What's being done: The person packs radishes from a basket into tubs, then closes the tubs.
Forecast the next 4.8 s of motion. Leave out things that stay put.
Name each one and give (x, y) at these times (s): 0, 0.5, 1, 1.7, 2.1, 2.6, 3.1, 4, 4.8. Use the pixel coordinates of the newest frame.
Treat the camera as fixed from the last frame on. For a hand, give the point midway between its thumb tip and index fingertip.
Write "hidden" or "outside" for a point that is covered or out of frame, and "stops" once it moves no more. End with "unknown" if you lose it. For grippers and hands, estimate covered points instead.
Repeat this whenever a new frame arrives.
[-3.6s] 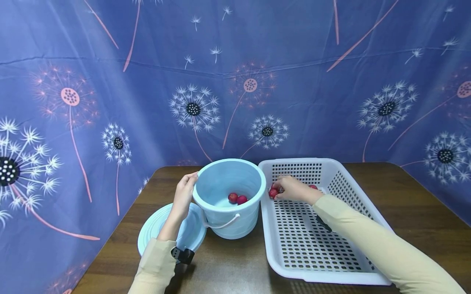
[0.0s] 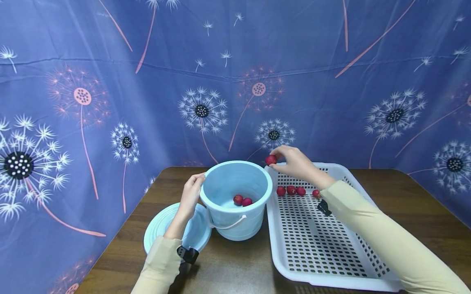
red radish: (271, 160) (256, 159) (244, 165) (233, 173) (229, 176) (231, 201) stops
right hand: (275, 161) (260, 160) (247, 166) (237, 176) (233, 179) (233, 180) (233, 179) (248, 166) (287, 168)

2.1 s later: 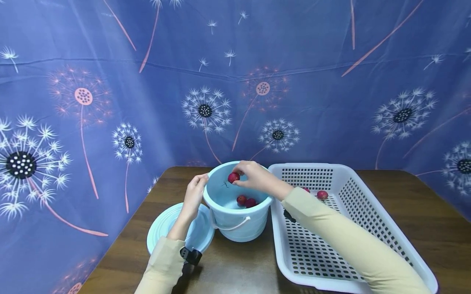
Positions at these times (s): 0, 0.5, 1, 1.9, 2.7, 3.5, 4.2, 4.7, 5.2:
red radish: (233, 177) (235, 202) stops
right hand: (236, 180) (237, 180) (237, 179) (252, 167) (292, 168) (321, 179) (327, 193) (330, 198) (329, 202)

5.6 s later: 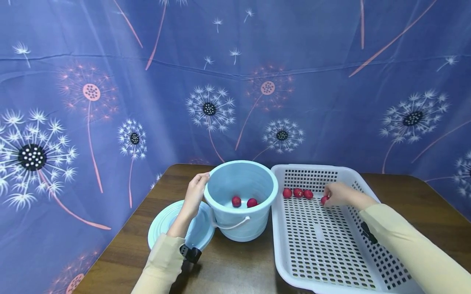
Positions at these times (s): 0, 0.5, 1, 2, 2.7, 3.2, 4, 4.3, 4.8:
red radish: (325, 200) (327, 190) (322, 180) (302, 165) (268, 163) (251, 170) (236, 178) hidden hidden
right hand: (333, 204) (335, 193) (328, 184) (306, 167) (272, 166) (255, 172) (238, 180) stops

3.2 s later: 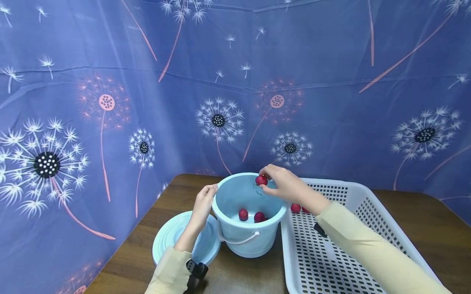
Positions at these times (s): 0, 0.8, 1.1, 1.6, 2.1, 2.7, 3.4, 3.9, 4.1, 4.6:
red radish: (261, 180) (245, 188) hidden hidden hidden hidden hidden hidden hidden hidden
right hand: (265, 183) (247, 191) (247, 188) (248, 191) (249, 192) (255, 183) (298, 183) (315, 188) (318, 192) (323, 204)

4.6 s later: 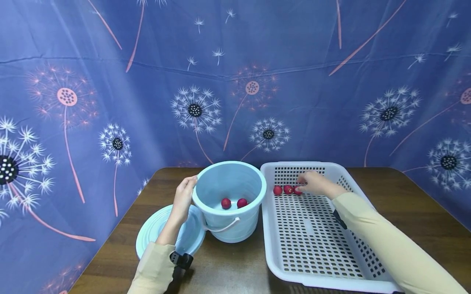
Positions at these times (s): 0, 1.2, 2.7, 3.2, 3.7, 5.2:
red radish: (297, 190) (298, 193) (294, 179) (288, 169) (273, 164) (227, 173)
right hand: (302, 187) (303, 197) (299, 182) (292, 171) (278, 164) (230, 175)

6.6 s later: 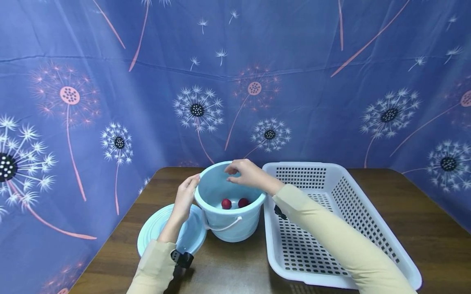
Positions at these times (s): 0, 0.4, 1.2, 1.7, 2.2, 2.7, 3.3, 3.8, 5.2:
right hand: (229, 177) (229, 177) (251, 166) (274, 167) (287, 171) (297, 177) (295, 189) (297, 194) (301, 198)

